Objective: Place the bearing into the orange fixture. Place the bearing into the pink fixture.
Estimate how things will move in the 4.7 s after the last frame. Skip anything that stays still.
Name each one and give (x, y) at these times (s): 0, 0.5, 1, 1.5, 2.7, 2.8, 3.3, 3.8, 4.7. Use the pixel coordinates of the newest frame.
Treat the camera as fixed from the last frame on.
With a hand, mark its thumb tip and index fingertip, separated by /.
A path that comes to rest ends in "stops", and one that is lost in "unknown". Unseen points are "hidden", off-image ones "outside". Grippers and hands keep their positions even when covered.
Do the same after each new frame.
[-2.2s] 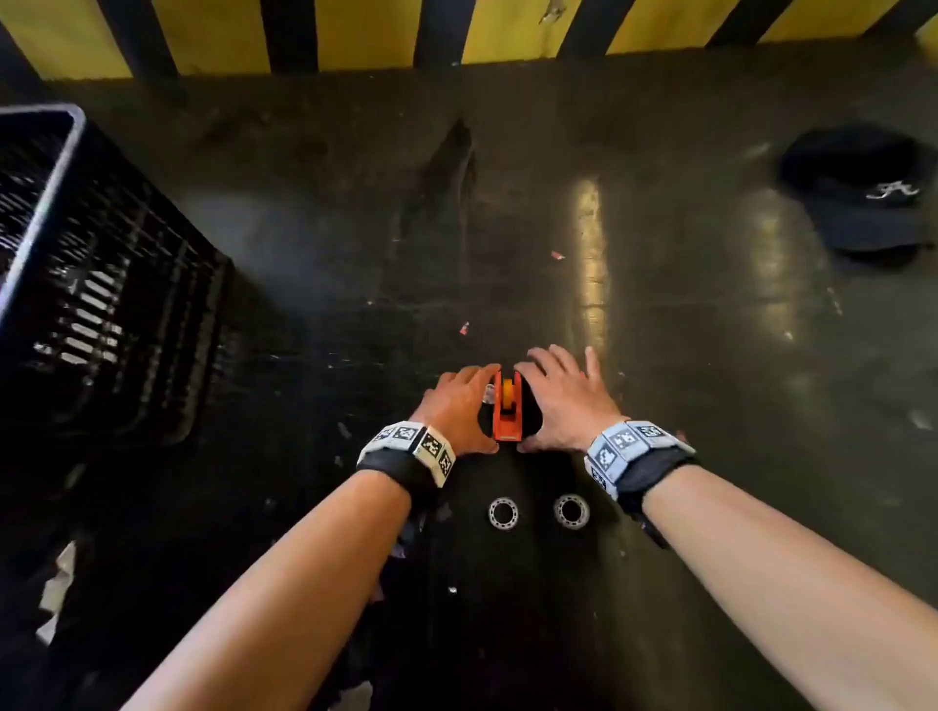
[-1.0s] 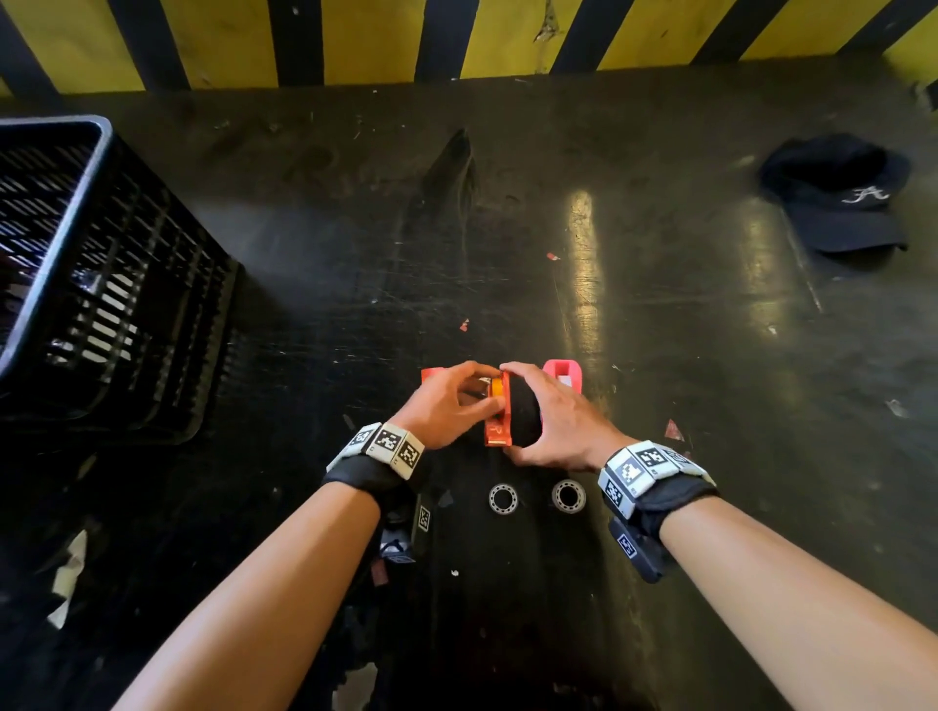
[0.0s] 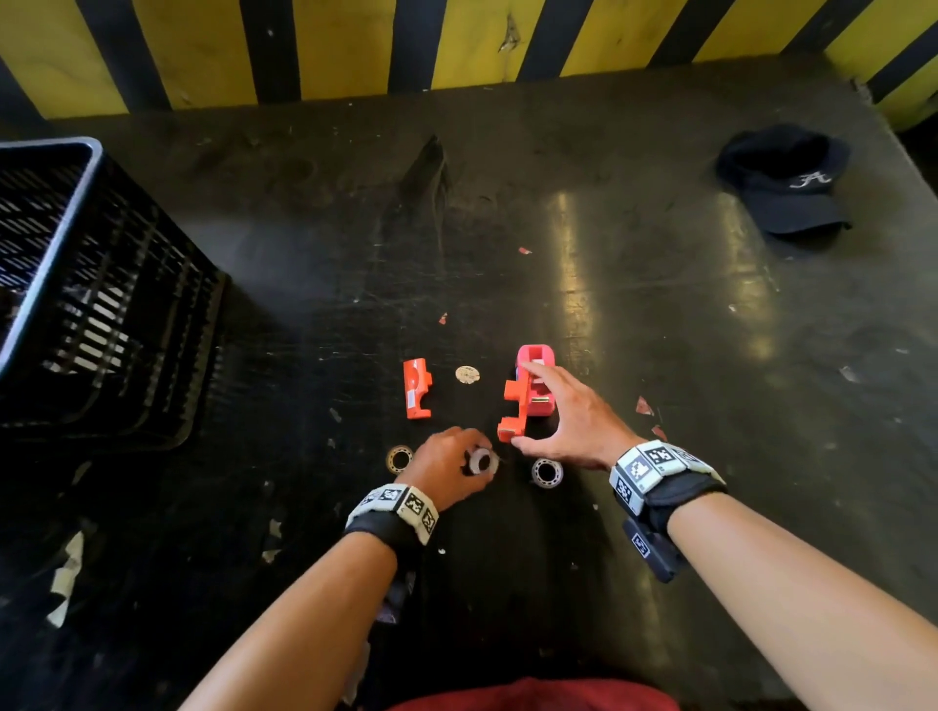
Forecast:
orange tape dispenser body half: (516, 408) (490, 401) (482, 400) (482, 386) (504, 379) stops
orange tape dispenser cover half: (416, 388) (416, 388) (415, 387) (415, 386) (478, 368) (480, 368) (485, 371) (488, 380) (492, 377)
white bearing-like tape roll: (482, 462) (472, 380) (478, 372) (477, 363) (498, 353) stops
left hand: (490, 474)/(490, 446) (471, 390)/(473, 363) (478, 383)/(466, 359) (427, 404)/(414, 342) (489, 394)/(478, 340) (487, 395)/(481, 341) (500, 397)/(489, 341) (487, 346)/(489, 323) (507, 374)/(508, 370)
right hand: (514, 443)/(524, 362) (490, 433)/(491, 355) (489, 429)/(483, 361) (485, 413)/(482, 351) (501, 394)/(500, 344) (504, 394)/(502, 345) (501, 388)/(501, 346) (509, 401)/(505, 344) (510, 401)/(511, 343)

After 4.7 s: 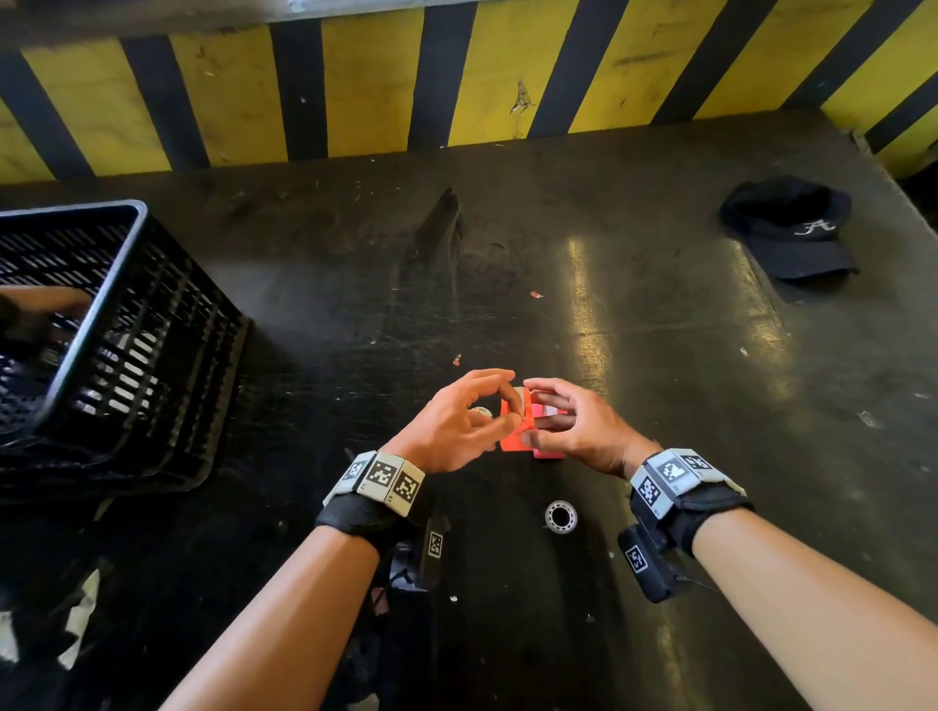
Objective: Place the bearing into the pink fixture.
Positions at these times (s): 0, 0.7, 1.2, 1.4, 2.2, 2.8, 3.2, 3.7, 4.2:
orange tape dispenser body half: (520, 424) (518, 422) (515, 425) (516, 422) (506, 410) (510, 421) stops
orange tape dispenser cover half: (504, 421) (500, 418) (499, 421) (499, 418) (490, 407) (494, 420) stops
white bearing-like tape roll: hidden hidden hidden hidden hidden (547, 412) (547, 412) (548, 398) (513, 409)
left hand: (519, 418)/(520, 415) (494, 426)/(501, 383) (510, 418)/(507, 363) (508, 432)/(508, 366) (499, 451)/(492, 359) (493, 462)/(485, 367) (520, 420)/(520, 377) (550, 414)/(548, 383) (516, 426)/(513, 396)
right hand: (522, 445)/(523, 387) (516, 439)/(519, 383) (518, 445)/(517, 387) (516, 443)/(517, 384) (508, 447)/(509, 378) (529, 455)/(528, 368) (550, 458)/(554, 386) (556, 454)/(558, 383) (542, 409)/(539, 393)

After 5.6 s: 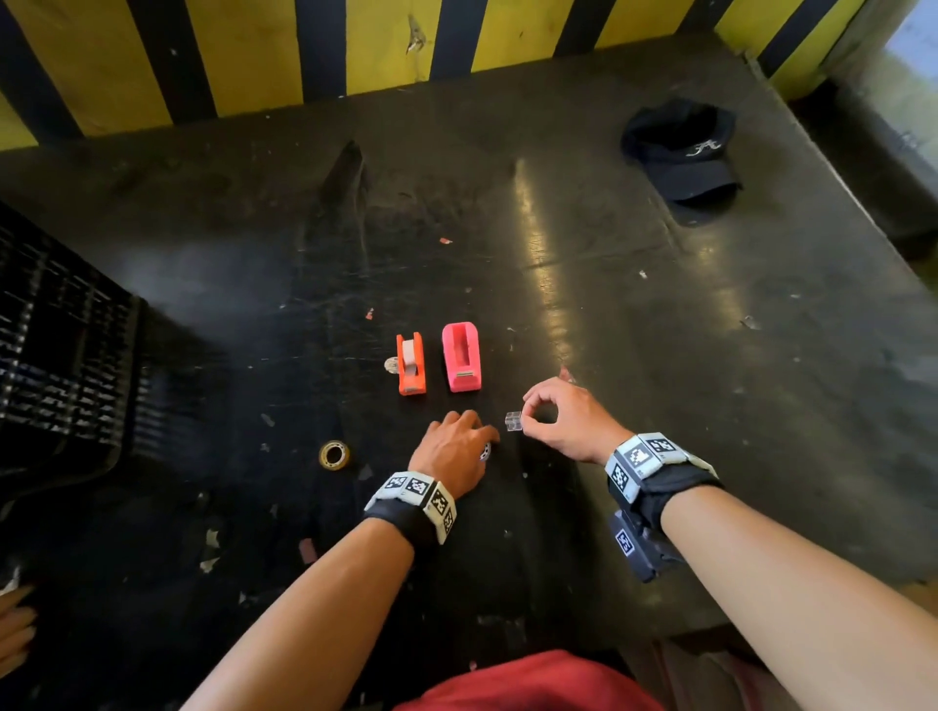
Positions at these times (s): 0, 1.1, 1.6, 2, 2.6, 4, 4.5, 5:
white bearing-like tape roll: (484, 450) (477, 421) (457, 397) (442, 342) (450, 338) (445, 338) (444, 338) (459, 341)
small clear plastic spindle: (514, 421) (488, 415) (465, 396) hidden hidden hidden hidden hidden
left hand: (485, 458)/(497, 430) (475, 428)/(476, 401) (453, 401)/(456, 382) (436, 345)/(438, 328) (444, 345)/(451, 321) (443, 338)/(440, 335) (445, 376)/(445, 370) (400, 367)/(422, 376)
right hand: (519, 425)/(527, 426) (487, 421)/(490, 421) (494, 391)/(488, 382) (467, 402)/(472, 318) (457, 397)/(457, 316) (452, 396)/(448, 325) (446, 394)/(446, 328) (463, 394)/(459, 308)

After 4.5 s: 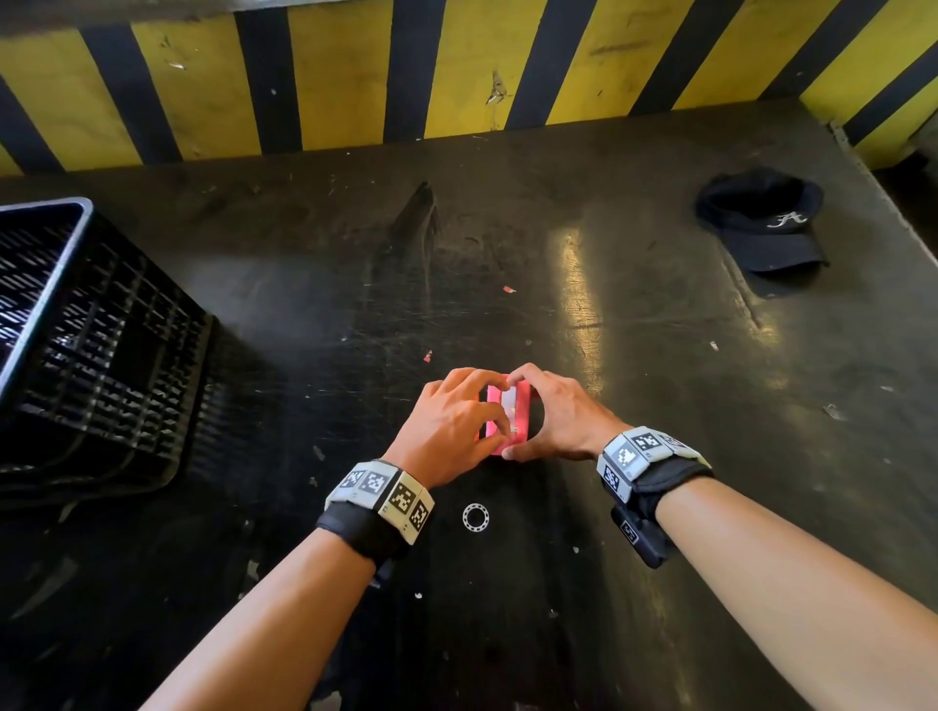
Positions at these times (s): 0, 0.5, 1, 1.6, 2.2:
white bearing-like tape roll: (475, 516) (475, 516) (475, 516) (476, 516) (419, 420)
left hand: (509, 442)/(508, 434) (462, 425)/(484, 437) (416, 464)/(432, 464) (392, 521)/(405, 483) (382, 428)/(381, 398)
right hand: (505, 457)/(509, 388) (520, 458)/(522, 366) (518, 457)/(521, 373) (472, 544)/(464, 496) (416, 436)/(410, 406)

